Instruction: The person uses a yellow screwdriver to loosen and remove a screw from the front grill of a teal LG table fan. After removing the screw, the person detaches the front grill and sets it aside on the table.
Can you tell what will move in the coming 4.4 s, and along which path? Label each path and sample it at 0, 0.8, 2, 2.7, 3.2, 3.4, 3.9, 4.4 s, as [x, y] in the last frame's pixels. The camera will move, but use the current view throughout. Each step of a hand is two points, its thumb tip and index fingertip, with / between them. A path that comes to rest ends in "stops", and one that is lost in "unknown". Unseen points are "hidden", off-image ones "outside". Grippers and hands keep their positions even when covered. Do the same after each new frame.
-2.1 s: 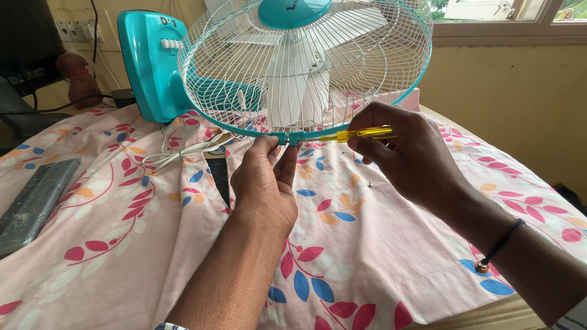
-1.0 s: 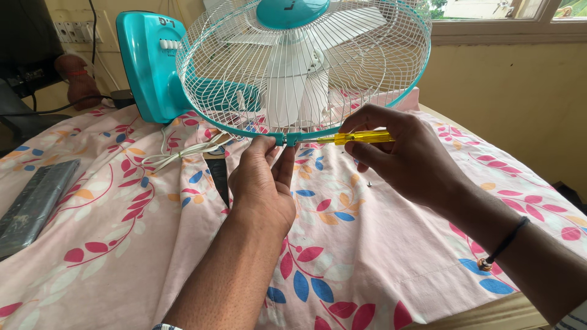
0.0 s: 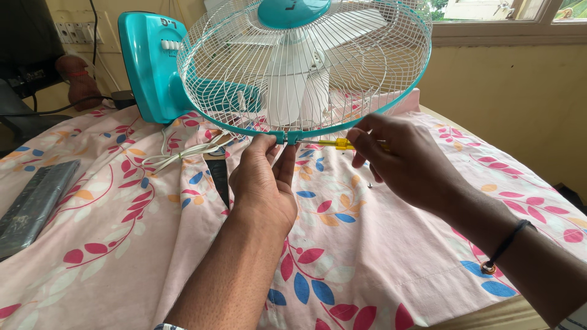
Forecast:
right hand: [355, 138]/[357, 150] [350, 137]/[355, 145] [354, 145]/[353, 140] [352, 144]/[353, 150] [346, 147]/[344, 132] [350, 141]/[350, 140] [346, 147]/[346, 133] [346, 147]/[347, 162]

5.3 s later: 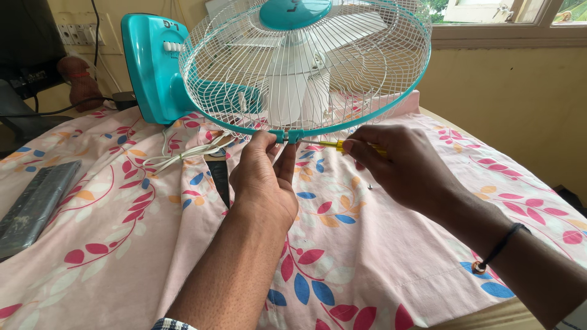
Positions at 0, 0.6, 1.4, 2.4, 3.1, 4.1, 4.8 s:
right hand: [349, 147]/[349, 148] [351, 147]/[355, 163] [351, 144]/[357, 159] [356, 146]/[362, 160] [348, 155]/[351, 141] [353, 154]/[346, 152] [352, 147]/[346, 138]

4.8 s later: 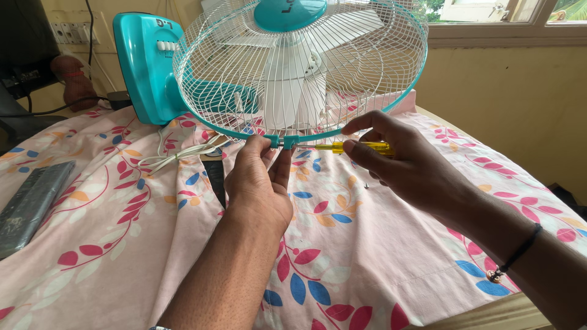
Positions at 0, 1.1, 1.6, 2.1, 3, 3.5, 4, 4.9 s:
right hand: [349, 148]/[344, 138] [346, 150]/[344, 143] [348, 155]/[343, 154] [347, 155]/[348, 159] [354, 157]/[349, 162] [352, 168]/[342, 142] stops

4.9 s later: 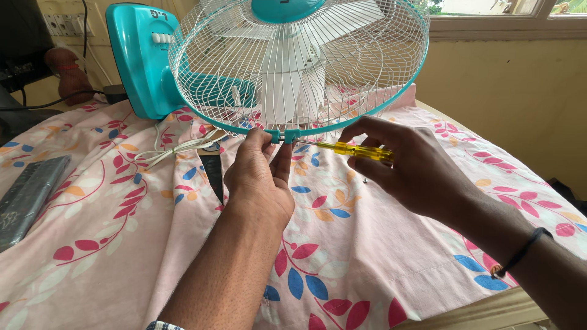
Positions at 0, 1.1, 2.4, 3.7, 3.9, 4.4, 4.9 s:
right hand: [351, 161]/[345, 136] [356, 154]/[344, 142] [358, 141]/[343, 149] [354, 139]/[352, 147] [352, 144]/[351, 135] [356, 142]/[360, 156] [354, 147]/[352, 137]

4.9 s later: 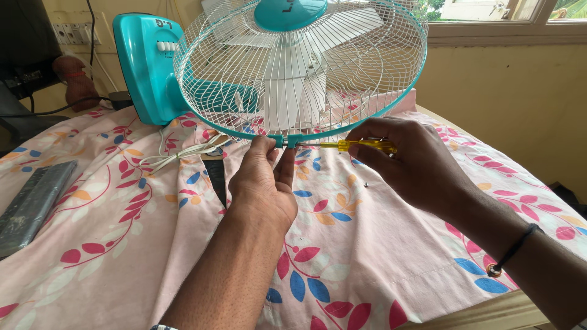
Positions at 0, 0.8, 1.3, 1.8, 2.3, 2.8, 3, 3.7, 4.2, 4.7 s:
right hand: [354, 151]/[351, 142] [355, 145]/[355, 146] [351, 160]/[349, 141] [351, 152]/[347, 146] [348, 152]/[341, 139] [347, 165]/[344, 147] [351, 168]/[350, 141] [354, 166]/[346, 143] [355, 157]/[350, 145] [357, 149]/[351, 143]

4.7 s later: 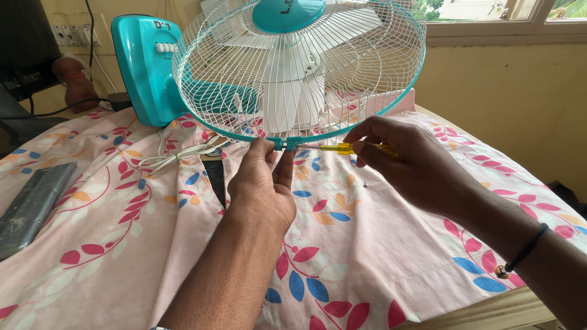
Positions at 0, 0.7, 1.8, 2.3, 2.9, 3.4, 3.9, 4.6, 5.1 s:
right hand: [355, 148]/[349, 143] [355, 145]/[351, 138] [357, 142]/[358, 141] [350, 155]/[347, 138] [356, 152]/[347, 137] [355, 144]/[354, 138] [349, 160]/[350, 144] stops

